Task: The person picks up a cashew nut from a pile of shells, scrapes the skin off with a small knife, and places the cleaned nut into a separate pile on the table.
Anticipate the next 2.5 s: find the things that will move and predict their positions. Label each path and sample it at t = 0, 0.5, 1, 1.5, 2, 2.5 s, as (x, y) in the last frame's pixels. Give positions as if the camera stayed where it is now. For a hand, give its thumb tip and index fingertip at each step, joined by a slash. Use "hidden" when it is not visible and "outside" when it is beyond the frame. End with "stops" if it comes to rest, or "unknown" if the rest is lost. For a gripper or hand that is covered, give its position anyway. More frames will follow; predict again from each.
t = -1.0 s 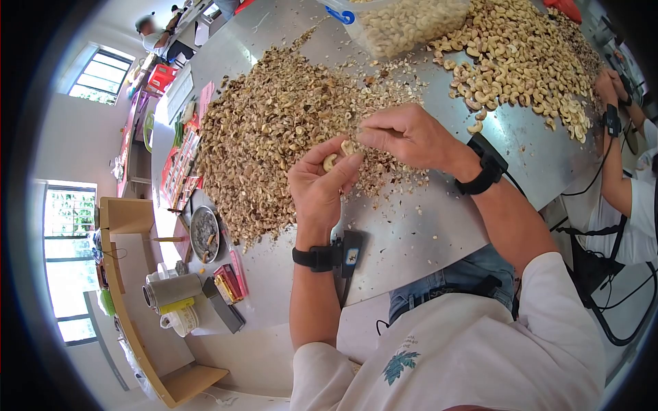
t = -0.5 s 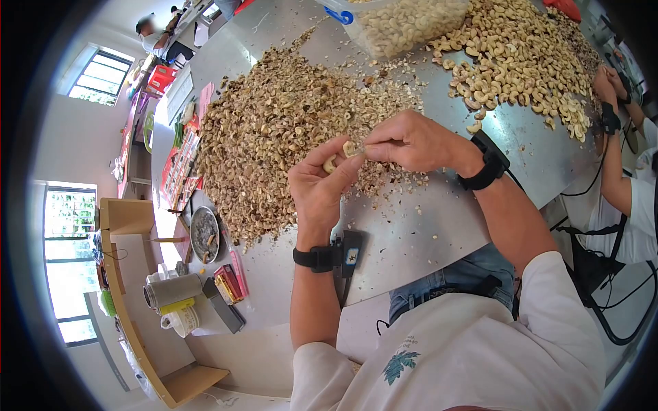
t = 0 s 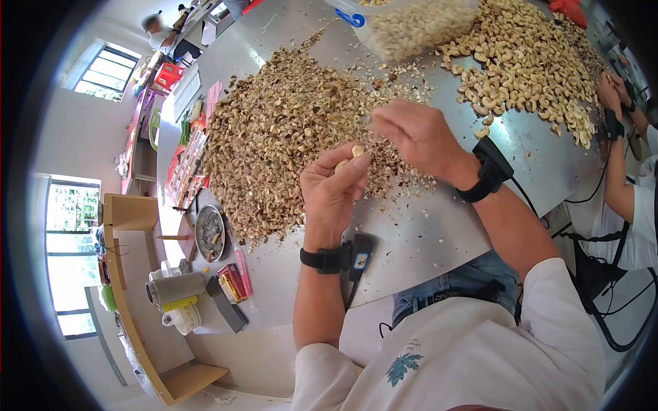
pale cashew nut: (358, 151) (358, 150) (355, 144) (354, 144) (370, 144) (355, 146)
small wooden-handled knife: (376, 143) (379, 137) (370, 135) (370, 139) (398, 126) (385, 133)
left hand: (362, 160)/(357, 144) (367, 156)/(355, 145) (348, 152)/(349, 144) (349, 152)/(350, 147) (367, 158)/(362, 145) (354, 155)/(351, 146)
right hand: (376, 128)/(378, 120) (368, 148)/(372, 157) (376, 142)/(386, 140) (375, 145)/(387, 141) (375, 140)/(374, 142) (371, 142)/(386, 141)

